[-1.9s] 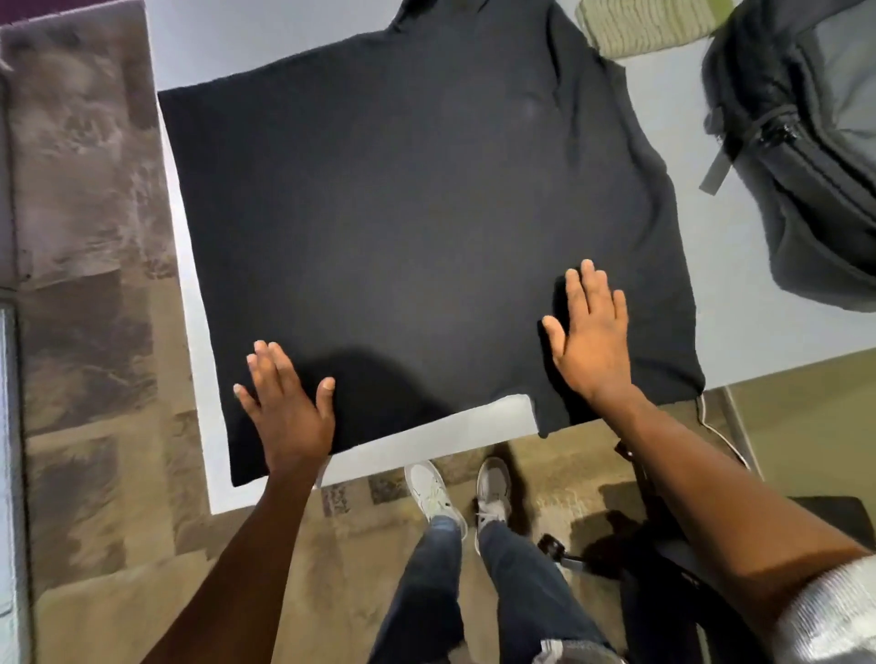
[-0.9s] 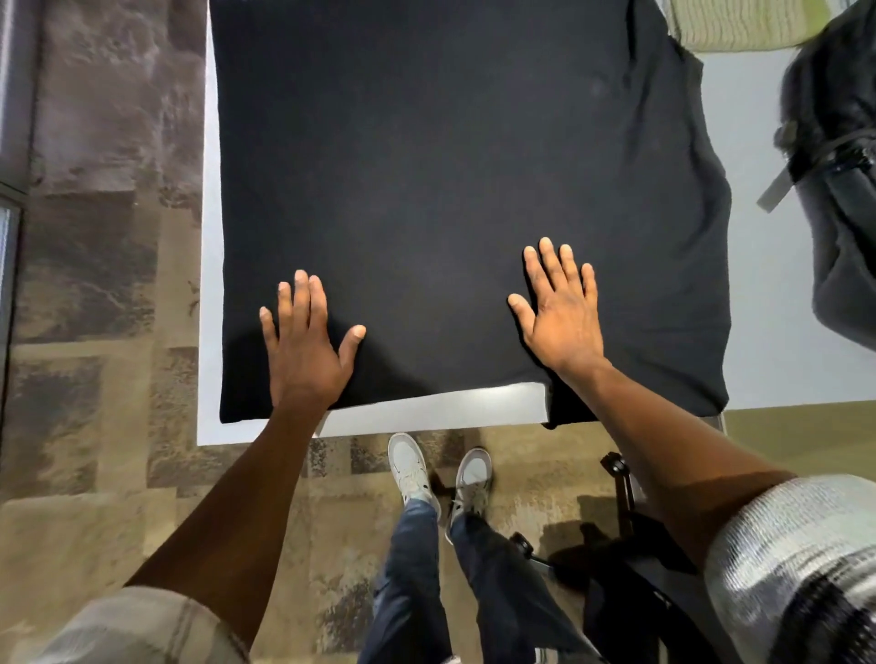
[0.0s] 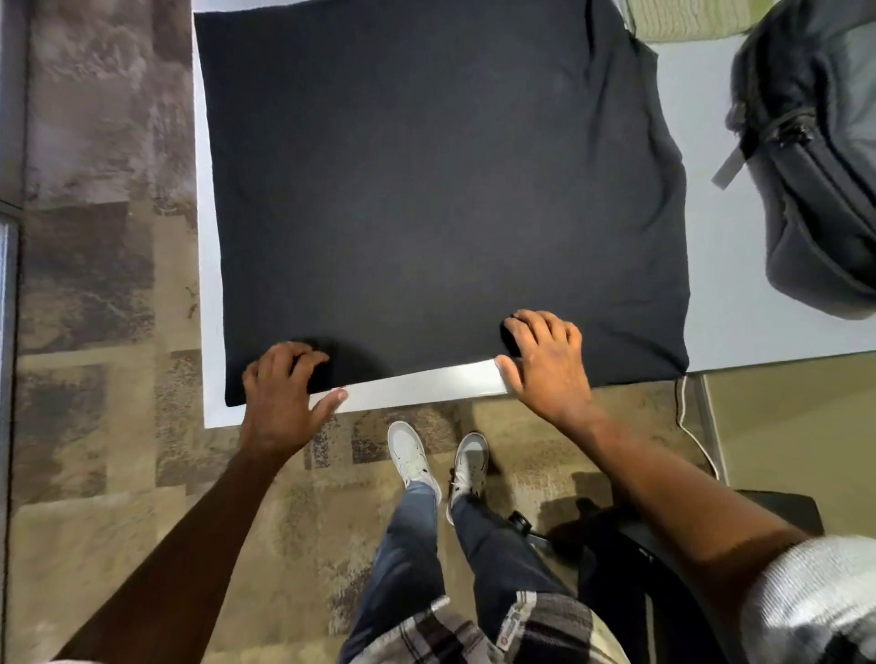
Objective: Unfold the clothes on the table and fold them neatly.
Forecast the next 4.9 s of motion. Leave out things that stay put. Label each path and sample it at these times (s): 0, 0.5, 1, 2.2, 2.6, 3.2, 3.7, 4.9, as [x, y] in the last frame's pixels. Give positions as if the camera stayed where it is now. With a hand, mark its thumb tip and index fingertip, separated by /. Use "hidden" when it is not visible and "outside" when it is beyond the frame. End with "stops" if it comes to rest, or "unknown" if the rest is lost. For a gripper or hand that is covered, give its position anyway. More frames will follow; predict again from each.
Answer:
black long-sleeved shirt: [438, 178] [436, 178] [429, 170] [422, 145] [425, 119] [426, 105] [427, 104] [424, 98]
left hand: [338, 390]/[316, 359] [289, 391]/[287, 375] [266, 375]/[264, 366] [233, 269]/[232, 268] [206, 178]/[212, 211] [227, 148]/[215, 161] [241, 142]/[226, 143] [245, 249]/[249, 264]
right hand: [508, 357]/[517, 326] [553, 361]/[530, 335] [565, 342]/[541, 326] [592, 235]/[587, 234] [575, 124]/[591, 136] [533, 90]/[554, 99] [529, 102]/[538, 95] [530, 211]/[536, 212]

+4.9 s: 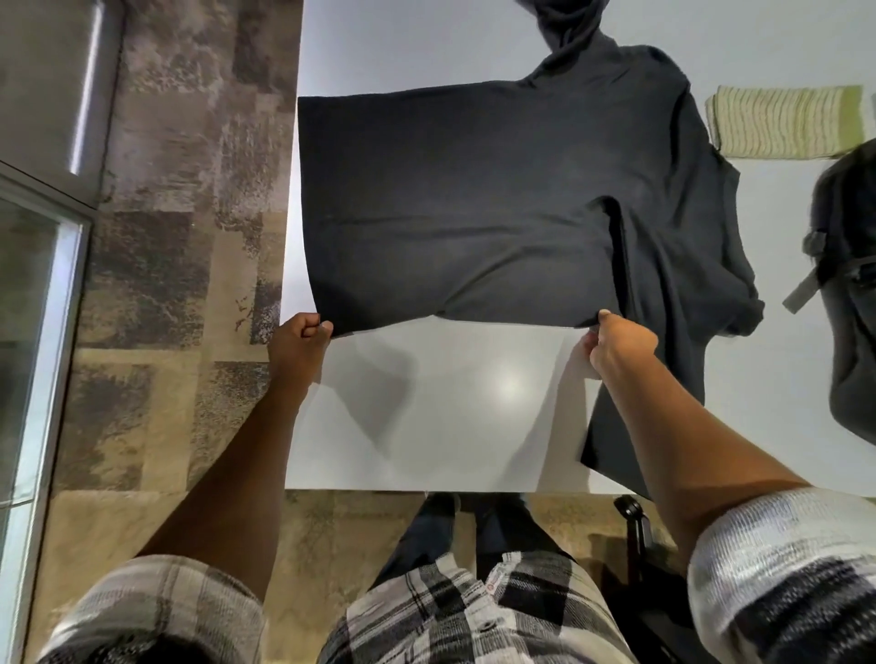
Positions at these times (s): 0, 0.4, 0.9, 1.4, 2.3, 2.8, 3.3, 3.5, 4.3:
left hand: [326, 323]/[326, 336] [301, 322]/[301, 330] [340, 315]/[328, 295] [440, 289]/[420, 246] [461, 281]/[437, 242] [426, 272]/[386, 239] [408, 264]/[371, 237] [381, 247]/[366, 220] [325, 239]/[302, 223]
right hand: [599, 315]/[606, 321] [616, 322]/[624, 329] [597, 306]/[587, 325] [487, 277]/[499, 241] [612, 257]/[629, 222] [660, 221]/[645, 210] [643, 199]/[635, 186] [610, 205]/[615, 186] [567, 217]/[566, 179]

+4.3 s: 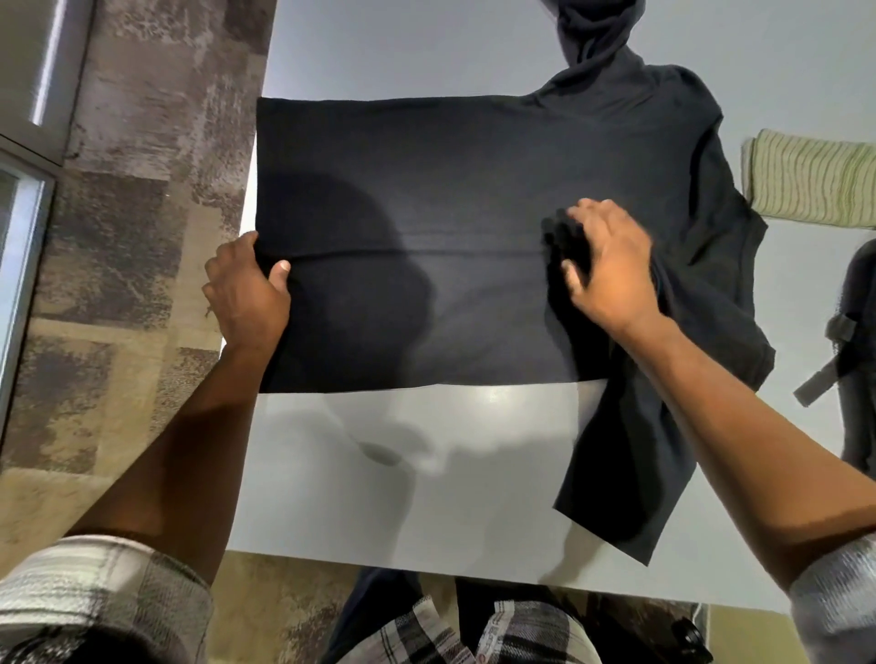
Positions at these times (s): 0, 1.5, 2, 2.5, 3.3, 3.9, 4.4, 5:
left hand: [278, 265]/[253, 243] [451, 327]/[436, 279] [329, 322]/[288, 287] [371, 294]/[340, 252] [320, 354]/[282, 314] [443, 415]/[426, 358] [551, 492]/[534, 448] [528, 450]/[527, 461]
right hand: [563, 274]/[568, 227] [505, 303]/[517, 260] [574, 305]/[598, 265] [512, 294]/[532, 254] [579, 370]/[592, 327] [611, 483]/[646, 444] [619, 525]/[653, 507] [532, 483]/[531, 465]

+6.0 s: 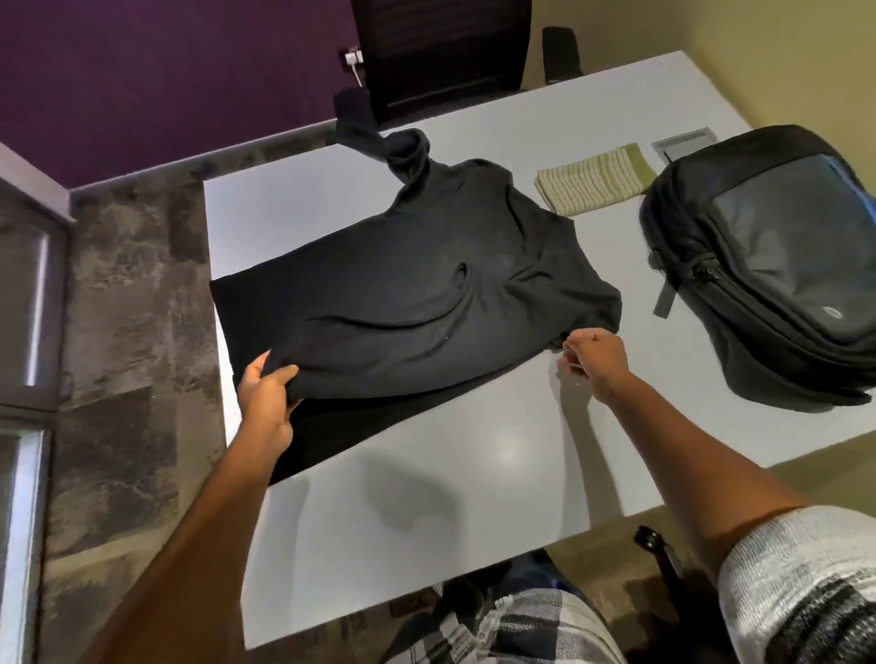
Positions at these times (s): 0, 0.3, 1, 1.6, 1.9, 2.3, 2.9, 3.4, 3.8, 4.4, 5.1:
left hand: [291, 369]/[273, 348] [236, 374]/[219, 355] [232, 410]/[216, 403] [236, 418]/[230, 412] [235, 408]/[228, 406] [245, 391]/[241, 401] [248, 414]/[233, 395] [268, 415]/[242, 410] [322, 386]/[293, 365] [461, 281]/[442, 263] [461, 261]/[448, 271]
right hand: [572, 348]/[573, 346] [581, 300]/[576, 309] [533, 296]/[543, 294] [545, 347]/[558, 352] [569, 342]/[579, 355] [504, 312]/[513, 301] [525, 269]/[521, 271] [469, 333]/[471, 329] [527, 342]/[527, 346] [548, 338]/[561, 344] [558, 317]/[566, 314]

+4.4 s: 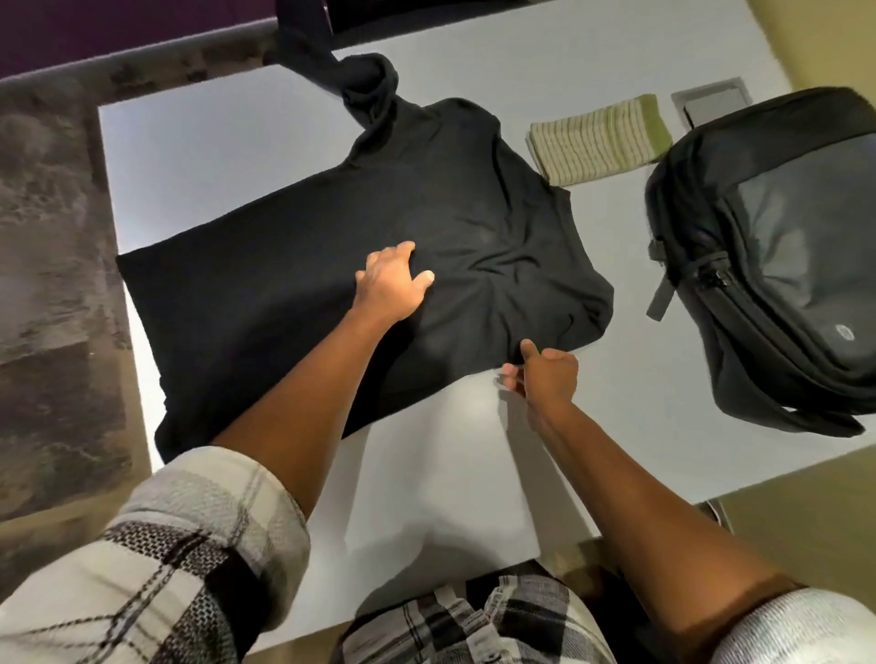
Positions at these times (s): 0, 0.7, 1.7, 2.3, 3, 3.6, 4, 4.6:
black long-sleeved shirt: [372, 281] [375, 276] [375, 273] [373, 272] [367, 274] [369, 286] [355, 291] [355, 291]
left hand: [428, 272]/[407, 245] [430, 244]/[414, 255] [447, 264]/[441, 264] [417, 228]/[405, 203] [341, 416]/[298, 378] [280, 448]/[259, 409] [288, 418]/[251, 385] [220, 428]/[166, 408]
right hand: [526, 345]/[540, 354] [540, 323]/[550, 324] [542, 314]/[548, 312] [551, 297]/[570, 281] [539, 316]/[535, 305] [571, 348]/[563, 345] [429, 365]/[417, 339] [344, 385]/[331, 343]

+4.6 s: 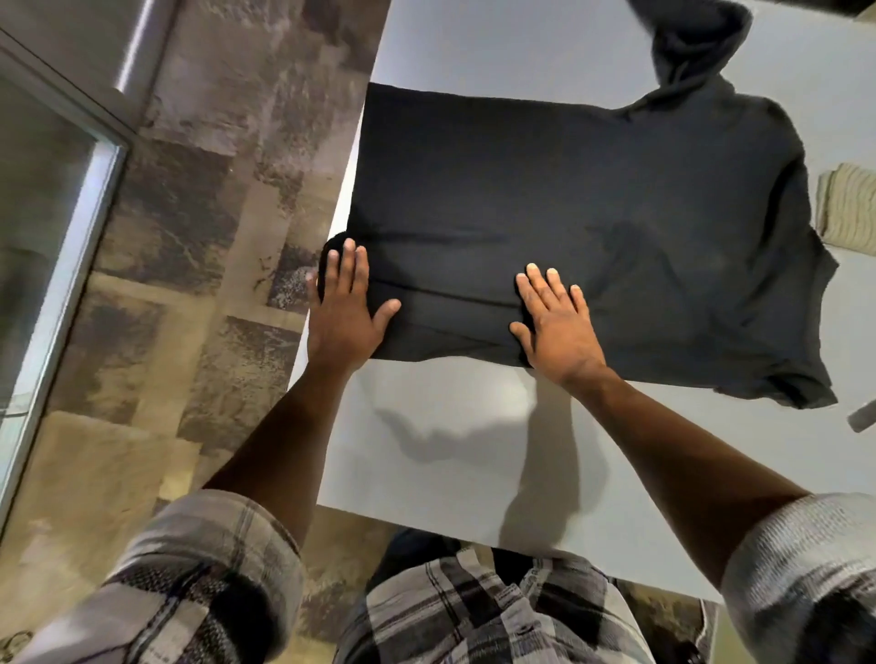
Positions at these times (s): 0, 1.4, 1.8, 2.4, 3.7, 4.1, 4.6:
black long-sleeved shirt: [582, 240] [582, 240] [582, 240] [582, 240] [586, 280] [583, 316] [571, 357]
left hand: [390, 299]/[352, 255] [475, 340]/[472, 321] [431, 325]/[431, 324] [469, 306]/[468, 284] [500, 330]/[471, 281] [491, 365]/[468, 313] [472, 409]/[449, 357]
right hand: [517, 322]/[524, 277] [550, 363]/[558, 340] [559, 358]/[554, 354] [566, 319]/[578, 286] [645, 347]/[683, 317] [639, 391]/[679, 361] [624, 427]/[667, 395]

